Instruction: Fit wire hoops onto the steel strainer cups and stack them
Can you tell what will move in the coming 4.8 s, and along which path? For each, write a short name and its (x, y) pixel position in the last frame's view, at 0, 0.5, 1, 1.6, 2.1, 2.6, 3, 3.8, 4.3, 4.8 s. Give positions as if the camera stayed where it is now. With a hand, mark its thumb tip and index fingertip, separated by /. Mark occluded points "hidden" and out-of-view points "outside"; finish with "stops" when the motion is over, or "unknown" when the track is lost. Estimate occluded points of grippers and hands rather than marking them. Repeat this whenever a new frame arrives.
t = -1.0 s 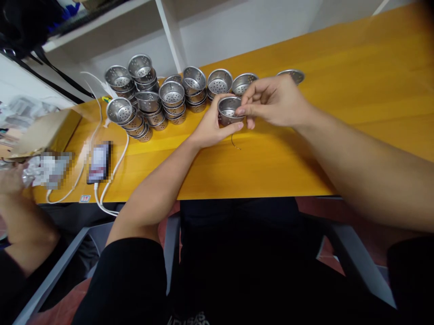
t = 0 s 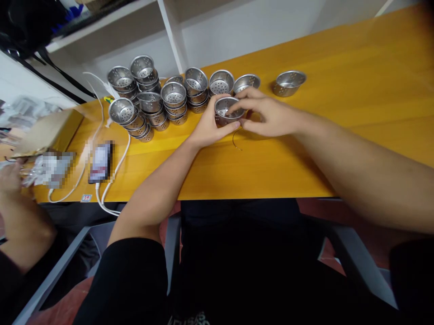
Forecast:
perforated steel strainer cup: (229, 110) (257, 68) (248, 77) stops
perforated steel strainer cup: (289, 83) (289, 83) (288, 83) (288, 83) (254, 85) (226, 108) (223, 106) (225, 107) stops
left hand: (237, 121)/(231, 93) (235, 118)/(226, 97) (234, 117)/(230, 99) (233, 117)/(230, 100) (236, 126)/(231, 94) (231, 123)/(223, 90) (229, 120)/(219, 88) (234, 117)/(225, 93) stops
right hand: (230, 133)/(231, 121) (252, 79)/(259, 76) (247, 88)/(251, 81) (272, 99)/(297, 59) (244, 100)/(253, 60) (241, 123)/(236, 102) (240, 138)/(240, 137) (250, 145)/(254, 142) (248, 141)/(248, 138) (248, 145)/(256, 144)

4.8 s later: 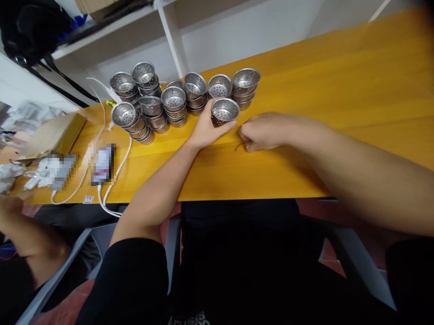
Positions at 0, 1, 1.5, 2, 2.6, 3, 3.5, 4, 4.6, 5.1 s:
perforated steel strainer cup: (224, 112) (224, 108) (223, 112) (223, 112) (227, 113) (229, 115) (230, 118) (230, 117) (228, 113) (226, 112)
thin wire hoop: (239, 144) (246, 103) (244, 99) (246, 92) (235, 103) (234, 107) (232, 120) (229, 119) (229, 111) (228, 110)
left hand: (231, 126)/(225, 98) (229, 120)/(223, 92) (234, 128)/(224, 97) (236, 122)/(228, 96) (243, 126)/(231, 97) (245, 125)/(230, 102) (241, 131)/(234, 109) (241, 130)/(234, 108) (237, 124)/(229, 98) (237, 121)/(227, 96)
right hand: (248, 146)/(255, 145) (242, 107)/(247, 107) (247, 102)/(247, 103) (247, 93)/(246, 95) (228, 102)/(232, 106) (223, 103)/(229, 106) (237, 120)/(243, 115) (234, 123)/(243, 116) (234, 111)/(235, 102) (234, 119)/(233, 113)

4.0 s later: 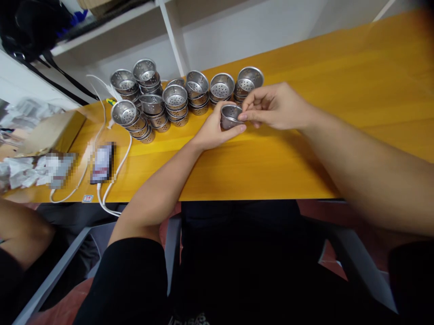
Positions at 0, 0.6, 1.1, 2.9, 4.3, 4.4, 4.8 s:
perforated steel strainer cup: (231, 116) (229, 113) (228, 112) (268, 90) (269, 86) stops
thin wire hoop: (231, 118) (231, 111) (229, 110) hidden hidden hidden hidden
left hand: (243, 130)/(235, 107) (239, 123)/(230, 98) (238, 121)/(228, 95) (233, 123)/(233, 114) (223, 120)/(223, 115) (223, 121)/(224, 115) (225, 125)/(226, 117)
right hand: (236, 122)/(245, 115) (236, 110)/(237, 101) (236, 119)/(235, 112) (265, 97)/(274, 91) (250, 99)/(257, 96) (244, 115)/(249, 110) (237, 125)/(233, 116)

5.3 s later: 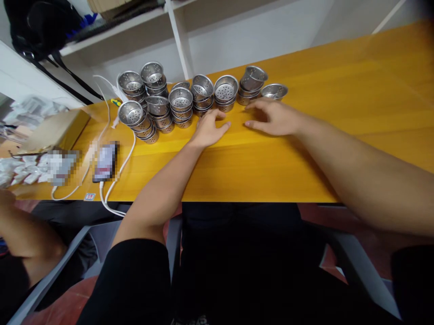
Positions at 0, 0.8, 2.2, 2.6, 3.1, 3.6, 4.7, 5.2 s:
perforated steel strainer cup: (254, 78) (254, 78) (257, 79) (250, 80) (232, 110) (230, 115) stops
left hand: (225, 125)/(225, 118) (220, 122)/(221, 116) (227, 128)/(228, 119) (232, 124)/(232, 99) (240, 124)/(235, 100) (236, 125)/(232, 102) (231, 109)/(230, 107) (231, 112)/(231, 111)
right hand: (241, 125)/(239, 113) (244, 123)/(242, 115) (256, 91)/(258, 88) (250, 90)/(252, 89) (235, 117)/(228, 116) (231, 126)/(227, 121) stops

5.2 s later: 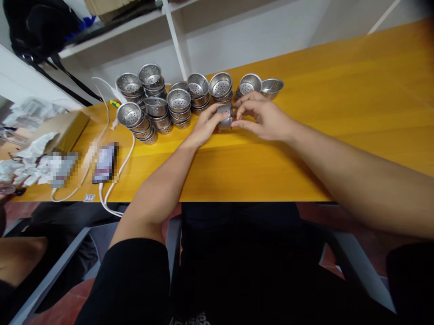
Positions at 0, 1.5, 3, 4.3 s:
perforated steel strainer cup: (224, 116) (226, 119) (230, 125) (230, 125)
perforated steel strainer cup: (250, 85) (250, 91) (228, 107) (225, 105)
thin wire hoop: (233, 117) hidden hidden (265, 123)
left hand: (228, 112)/(229, 111) (232, 128)/(224, 105) (234, 119)/(233, 90) (234, 115)/(225, 88)
right hand: (228, 126)/(229, 121) (257, 95)/(254, 94) (229, 122)/(230, 114) (244, 103)/(256, 102)

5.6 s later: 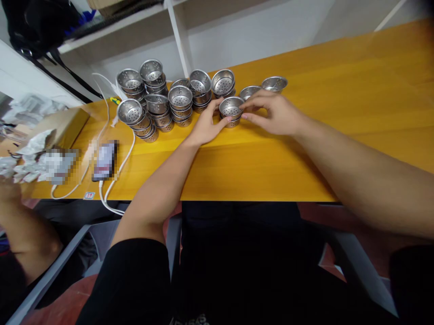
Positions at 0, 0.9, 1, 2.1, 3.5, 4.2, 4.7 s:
perforated steel strainer cup: (250, 93) (262, 66) (246, 81) (234, 104) (220, 94) (224, 97) (229, 97)
thin wire hoop: hidden (257, 81) (246, 94) (244, 106) (251, 116) stops
left hand: (233, 120)/(226, 101) (230, 114)/(220, 83) (231, 112)/(219, 79) (233, 114)/(240, 86) (225, 107)/(207, 75) (228, 111)/(220, 82) (229, 108)/(222, 83)
right hand: (237, 119)/(235, 114) (262, 88)/(260, 83) (249, 100)/(246, 96) (241, 114)/(249, 110) (258, 107)/(259, 92) (253, 120)/(246, 82) (243, 117)/(237, 97)

